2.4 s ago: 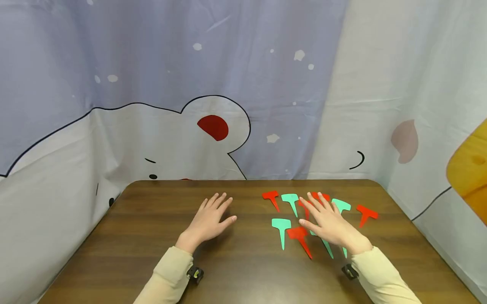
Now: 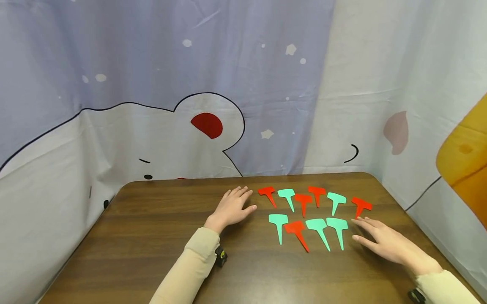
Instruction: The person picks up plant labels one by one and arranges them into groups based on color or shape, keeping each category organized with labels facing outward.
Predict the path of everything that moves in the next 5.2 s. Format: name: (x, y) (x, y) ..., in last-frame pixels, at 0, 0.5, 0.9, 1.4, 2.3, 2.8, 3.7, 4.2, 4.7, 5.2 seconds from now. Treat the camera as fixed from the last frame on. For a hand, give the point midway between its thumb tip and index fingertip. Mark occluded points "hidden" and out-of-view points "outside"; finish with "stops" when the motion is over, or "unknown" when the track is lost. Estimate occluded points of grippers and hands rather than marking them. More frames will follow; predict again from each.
left hand: (254, 197) (258, 198) (261, 198) (264, 199) (267, 200) (269, 198) (270, 192) (266, 196) (263, 195) (262, 196)
right hand: (349, 226) (352, 230) (354, 233) stops

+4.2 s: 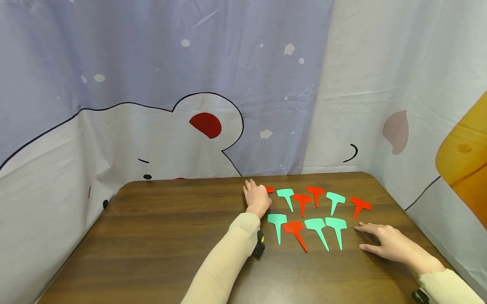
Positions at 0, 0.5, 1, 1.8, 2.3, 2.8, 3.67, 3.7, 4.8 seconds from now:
red T-shaped plant label: (269, 192) (268, 193) (267, 191) (267, 193) (260, 193) (244, 194) (217, 196) (215, 197) (190, 202)
left hand: (265, 195) (262, 195) (261, 196) (262, 202) (254, 201) (238, 202) (212, 205) (211, 205) (186, 211)

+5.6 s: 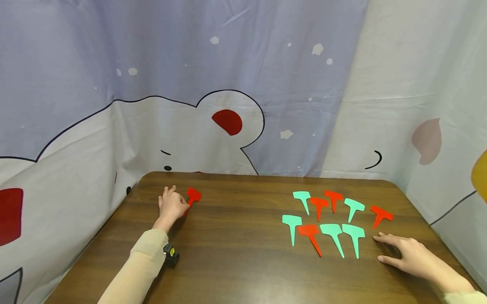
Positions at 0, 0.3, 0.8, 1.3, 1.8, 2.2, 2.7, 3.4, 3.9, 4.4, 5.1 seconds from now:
red T-shaped plant label: (193, 198) (189, 198) (185, 199) (184, 199) (182, 198) stops
left hand: (188, 207) (184, 207) (178, 207) (177, 207) (176, 206) (174, 203) (173, 204) (173, 207) (172, 208) (172, 206) (173, 199)

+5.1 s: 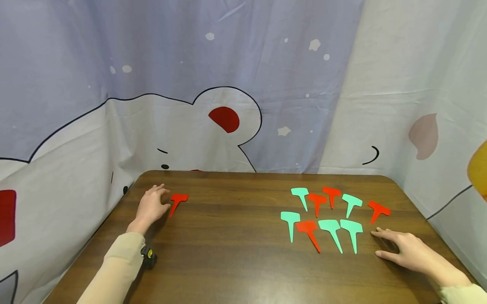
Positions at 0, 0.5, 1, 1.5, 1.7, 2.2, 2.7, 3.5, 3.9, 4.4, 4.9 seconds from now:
right hand: (371, 241) (370, 241) (370, 241) (370, 242) (370, 242) (370, 242) (362, 235) (345, 231) (335, 231) (321, 231) (315, 238)

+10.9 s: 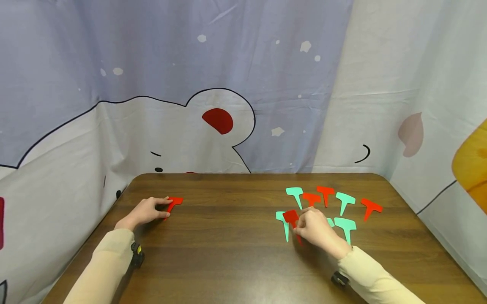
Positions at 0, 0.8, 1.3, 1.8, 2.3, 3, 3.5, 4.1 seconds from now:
red T-shaped plant label: (292, 220) (263, 212) (248, 205) (233, 201) (220, 199) (208, 199) (205, 202) (200, 202)
right hand: (297, 230) (267, 222) (250, 215) (235, 211) (221, 207) (210, 208) (209, 208) (204, 207)

